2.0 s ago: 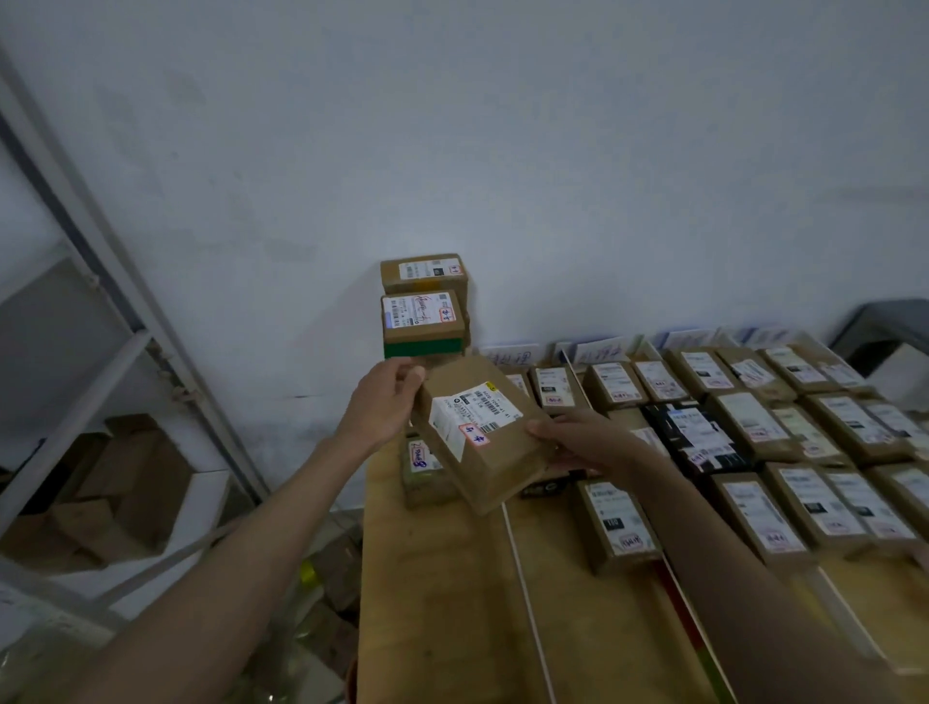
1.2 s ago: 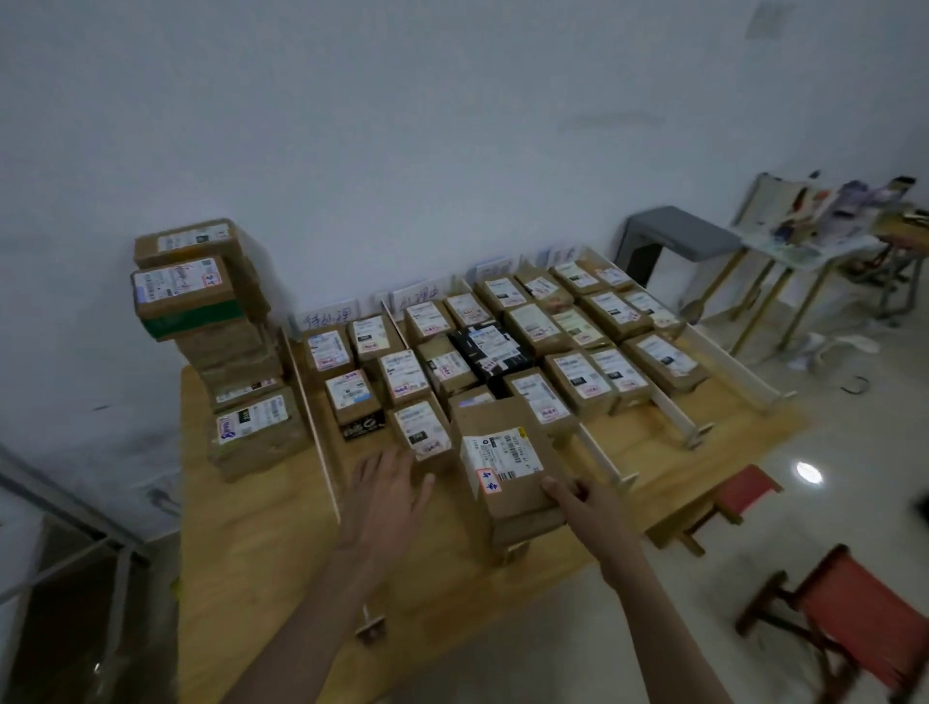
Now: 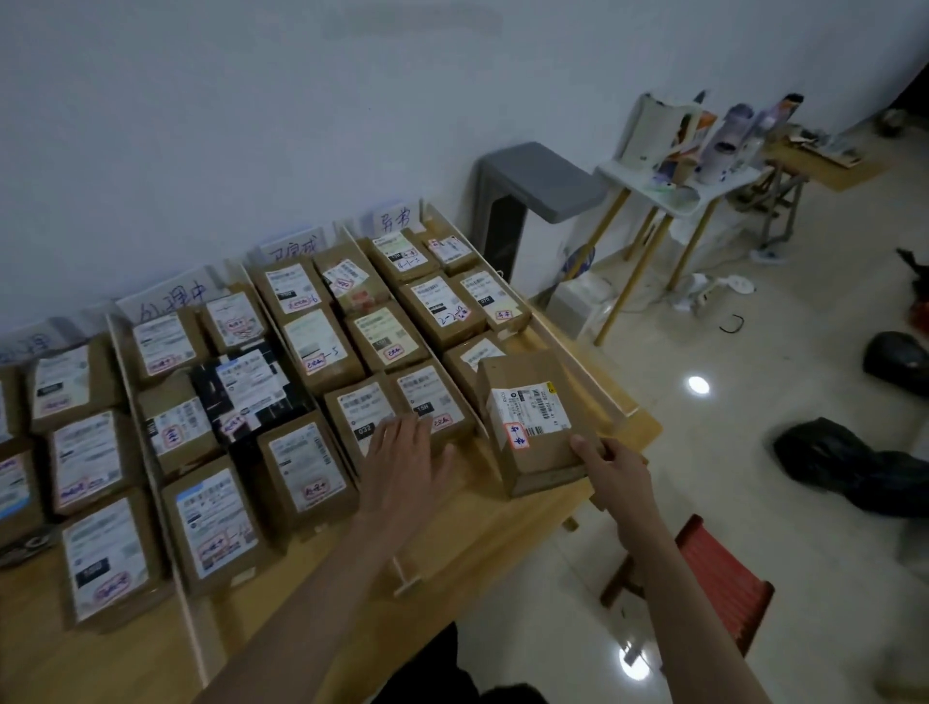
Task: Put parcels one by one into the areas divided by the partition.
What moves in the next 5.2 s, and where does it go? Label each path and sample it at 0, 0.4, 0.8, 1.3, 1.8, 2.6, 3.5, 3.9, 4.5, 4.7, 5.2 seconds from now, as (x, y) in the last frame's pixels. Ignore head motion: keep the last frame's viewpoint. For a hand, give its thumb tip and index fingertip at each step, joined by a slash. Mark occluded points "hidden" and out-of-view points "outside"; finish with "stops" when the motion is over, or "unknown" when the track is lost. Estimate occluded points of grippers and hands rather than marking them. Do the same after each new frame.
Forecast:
brown cardboard parcel with yellow-marked white label: (533, 421) (570, 367) (558, 345) (545, 352) (539, 353) (530, 360) stops
left hand: (449, 443)/(427, 419) (496, 396)/(471, 382) (534, 374)/(505, 382) (520, 382)/(493, 384) (517, 383)/(493, 385) (519, 379)/(495, 380) (455, 365)/(420, 371) (325, 525)/(290, 534) outside outside outside
right hand: (575, 432)/(577, 444) (609, 372)/(609, 380) (594, 340)/(599, 348) (578, 342)/(586, 354) (572, 340)/(580, 354) (565, 359)/(570, 347) (516, 311)/(512, 304) (396, 428)/(382, 405) outside/(118, 680) outside outside

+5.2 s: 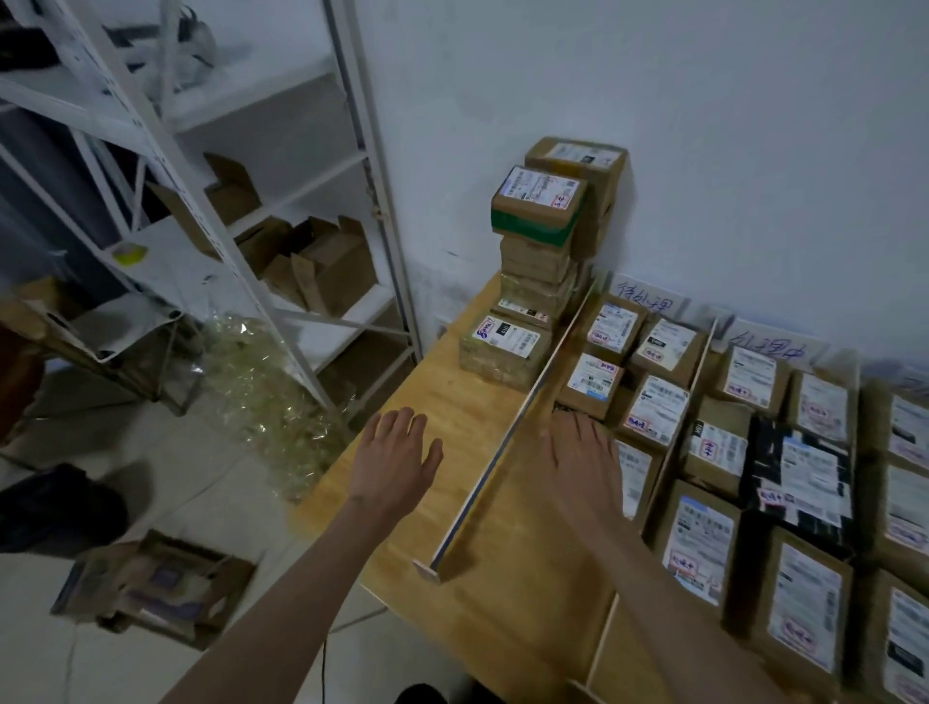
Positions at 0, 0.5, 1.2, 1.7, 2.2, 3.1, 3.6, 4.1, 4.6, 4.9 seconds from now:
cardboard parcel with green tape: (539, 202) (539, 202) (537, 199) (532, 205) (505, 280) (580, 423) (744, 672) outside outside outside
left hand: (437, 439)/(420, 422) (440, 314)/(433, 304) (499, 189)/(488, 190) (499, 192)/(490, 206) (475, 238)/(477, 249) (528, 368)/(533, 357) (659, 573)/(661, 530) outside outside outside
right hand: (552, 432)/(557, 425) (526, 322)/(540, 323) (560, 208)/(574, 220) (550, 222)/(553, 230) (544, 265)/(560, 279) (597, 428)/(591, 458) outside outside outside outside

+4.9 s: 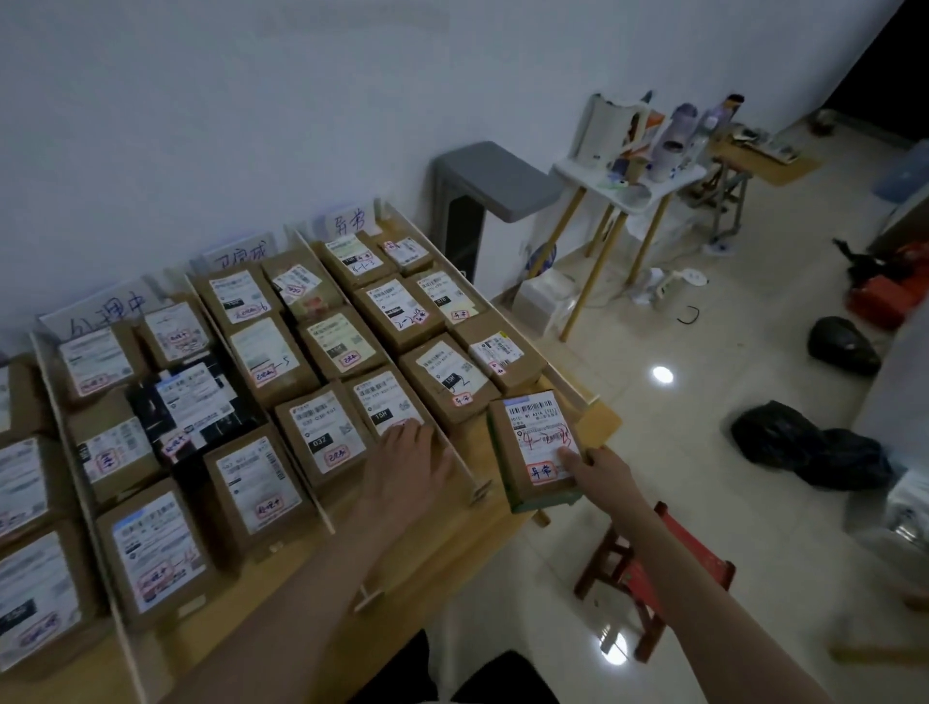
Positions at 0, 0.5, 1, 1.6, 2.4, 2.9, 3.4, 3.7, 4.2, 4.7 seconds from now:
cardboard parcel with green tape: (536, 449) (542, 426) (523, 439) (497, 432) (487, 427) stops
left hand: (451, 445)/(433, 429) (478, 435)/(454, 437) (481, 468)/(452, 469) (467, 463)/(438, 463) (454, 460)/(424, 460) (345, 475)/(306, 477) outside outside outside outside
right hand: (564, 446)/(564, 464) (557, 422)/(561, 441) (538, 432)/(544, 448) (514, 431)/(518, 444) (502, 424)/(514, 431) (440, 389)/(439, 372) (201, 581)/(203, 532) outside/(43, 639) outside outside

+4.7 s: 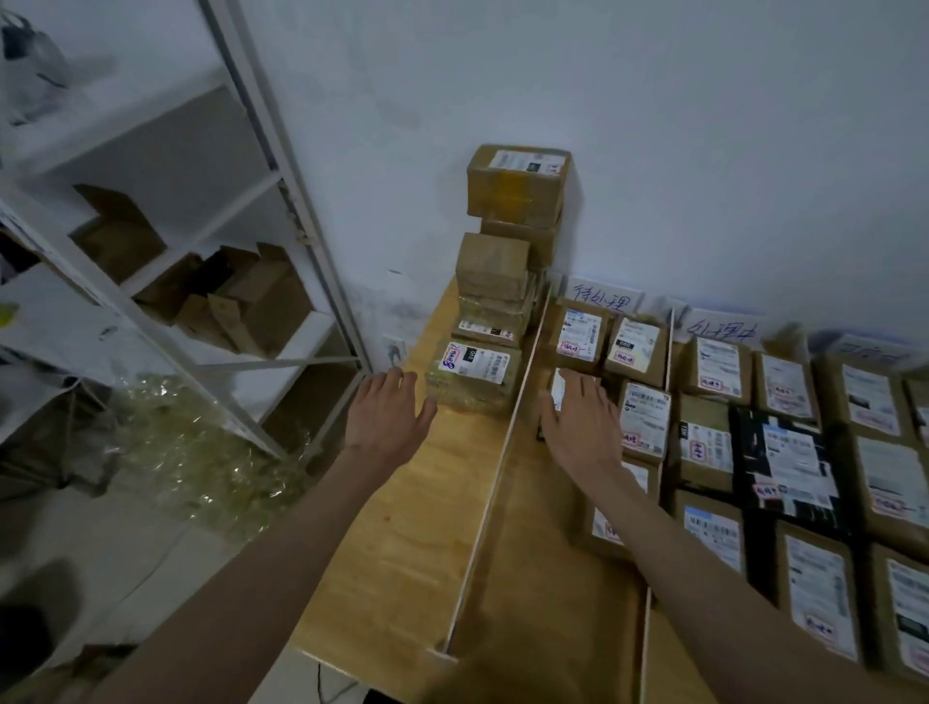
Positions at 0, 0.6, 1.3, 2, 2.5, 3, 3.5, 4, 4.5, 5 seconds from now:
small cardboard parcel with 070 label: (492, 267) (492, 267) (492, 268) (462, 362) (464, 395) (569, 457) (713, 619) outside (693, 664) (702, 654)
left hand: (432, 395)/(410, 380) (447, 277)/(435, 269) (471, 268)/(463, 260) (443, 325)/(445, 339) (422, 368)/(423, 344) (493, 427)/(492, 411) (613, 572)/(597, 533) (648, 653)/(622, 607) (617, 611)/(594, 582) (617, 606)/(593, 564)
right hand: (548, 392)/(562, 383) (529, 298)/(547, 301) (508, 277)/(511, 282) (525, 364)/(514, 364) (483, 398)/(488, 410) (583, 471)/(581, 488) (744, 652)/(735, 681) outside (717, 701)/outside (769, 661)/(775, 667)

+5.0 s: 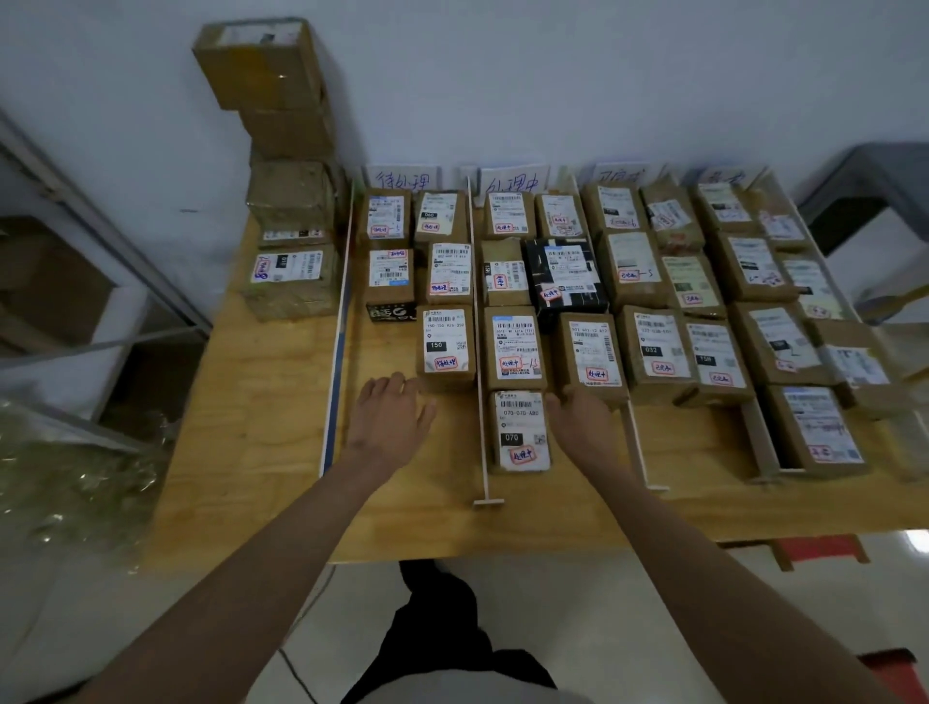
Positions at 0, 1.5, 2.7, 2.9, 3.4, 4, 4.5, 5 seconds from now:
taped parcel with 010 label and blue 8: (290, 279) (290, 279) (278, 332) (273, 334) (242, 300) (350, 324) (381, 344) (384, 348)
left hand: (430, 399)/(413, 381) (214, 287)/(207, 278) (259, 313)/(254, 322) (247, 313)/(238, 328) (204, 278)/(200, 295) (320, 301)/(307, 319) (364, 322)/(348, 337) (371, 335)/(352, 334)
right hand: (546, 395)/(557, 402) (296, 277)/(314, 261) (283, 296)/(287, 275) (306, 291)/(311, 271) (308, 280)/(324, 272) (422, 306)/(441, 297) (463, 314)/(471, 309) (467, 313)/(477, 308)

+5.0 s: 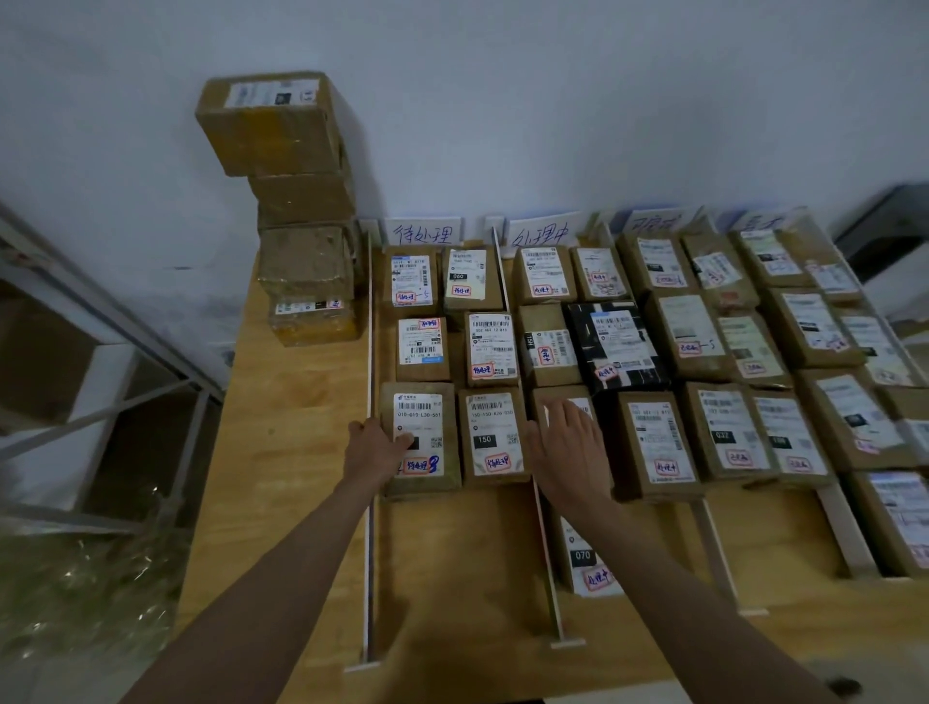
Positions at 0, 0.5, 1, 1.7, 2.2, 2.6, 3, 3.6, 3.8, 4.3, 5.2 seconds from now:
yellow-taped parcel with 158 label: (271, 123) (271, 123) (271, 123) (271, 123) (271, 123) (269, 117) (256, 124) (235, 284) (265, 295) (395, 364) outside
left hand: (410, 434)/(386, 430) (413, 487)/(387, 453) (397, 447)/(371, 417) (166, 254)/(135, 245) (172, 86)/(153, 98) (218, 95)/(222, 124) (182, 89)/(192, 111) (153, 211)/(174, 219) (166, 253)/(170, 240) (304, 357)/(302, 328) (766, 660)/(724, 572)
right hand: (532, 421)/(538, 408) (530, 425)/(536, 414) (511, 419)/(517, 404) (337, 234)/(360, 219) (304, 88)/(333, 97) (309, 96)/(324, 117) (286, 128)/(327, 139) (258, 267)/(280, 287) (289, 296)/(306, 315) (418, 376)/(424, 400) outside

